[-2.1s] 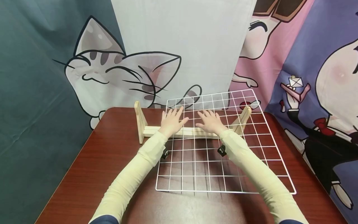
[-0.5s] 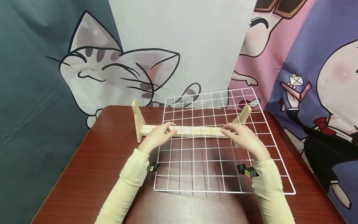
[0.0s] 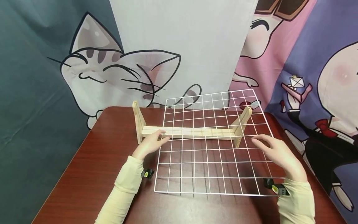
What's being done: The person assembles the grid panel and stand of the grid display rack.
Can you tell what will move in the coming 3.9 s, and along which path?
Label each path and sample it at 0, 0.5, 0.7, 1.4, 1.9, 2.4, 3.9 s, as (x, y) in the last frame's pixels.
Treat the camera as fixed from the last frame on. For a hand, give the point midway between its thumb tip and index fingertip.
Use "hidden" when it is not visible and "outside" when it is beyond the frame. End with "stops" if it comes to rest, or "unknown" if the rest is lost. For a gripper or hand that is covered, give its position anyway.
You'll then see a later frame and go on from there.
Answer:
left hand: (166, 135) (162, 142) (162, 144) (162, 146) (162, 147) (161, 147) (159, 149)
right hand: (253, 140) (274, 153) (279, 156) (278, 158) (279, 159) (279, 162) (277, 163)

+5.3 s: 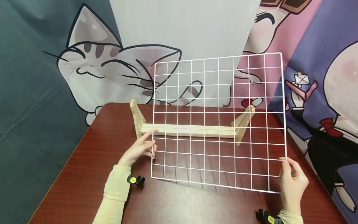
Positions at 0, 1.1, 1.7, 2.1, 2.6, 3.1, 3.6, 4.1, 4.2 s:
white wire grid panel: (212, 120) (214, 116) (213, 115) (215, 115) (214, 113) (214, 108) (215, 102) (214, 95) (215, 94)
left hand: (156, 136) (148, 135) (143, 132) (142, 131) (140, 129) (140, 125) (139, 119) (136, 112) (136, 111)
right hand: (284, 160) (277, 157) (271, 155) (271, 154) (270, 149) (271, 145) (273, 140) (273, 131) (273, 130)

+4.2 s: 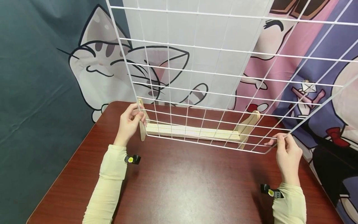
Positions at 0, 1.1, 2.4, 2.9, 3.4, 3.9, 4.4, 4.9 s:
white wire grid panel: (220, 97) (216, 78) (212, 61) (211, 57) (208, 56) (207, 57) (207, 59) (208, 61)
left hand: (143, 110) (137, 91) (134, 73) (131, 70) (129, 70) (129, 73) (130, 73) (132, 74)
right hand: (278, 136) (276, 117) (276, 99) (273, 95) (269, 94) (268, 95) (266, 97) (265, 100)

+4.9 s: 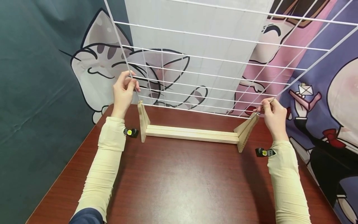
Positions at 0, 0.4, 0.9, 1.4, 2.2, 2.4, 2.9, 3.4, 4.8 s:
white wire grid panel: (209, 63) (208, 64) (208, 65) (208, 65) (205, 67) (200, 72) (199, 72) (198, 74) (197, 77)
left hand: (134, 76) (135, 76) (136, 76) (137, 75) (139, 80) (138, 87) (138, 90) (139, 91) (139, 93)
right hand: (264, 102) (262, 103) (262, 105) (261, 105) (259, 106) (259, 106) (257, 106) stops

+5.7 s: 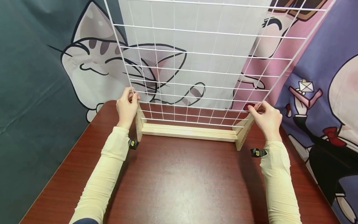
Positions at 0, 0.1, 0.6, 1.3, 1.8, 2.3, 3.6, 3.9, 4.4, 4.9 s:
white wire grid panel: (196, 75) (196, 74) (196, 75) (197, 76) (197, 78) (198, 81) (196, 83) (196, 84) (196, 87) (196, 89)
right hand: (254, 107) (254, 107) (258, 104) (259, 103) (258, 103) (258, 105) (258, 106) (260, 104) stops

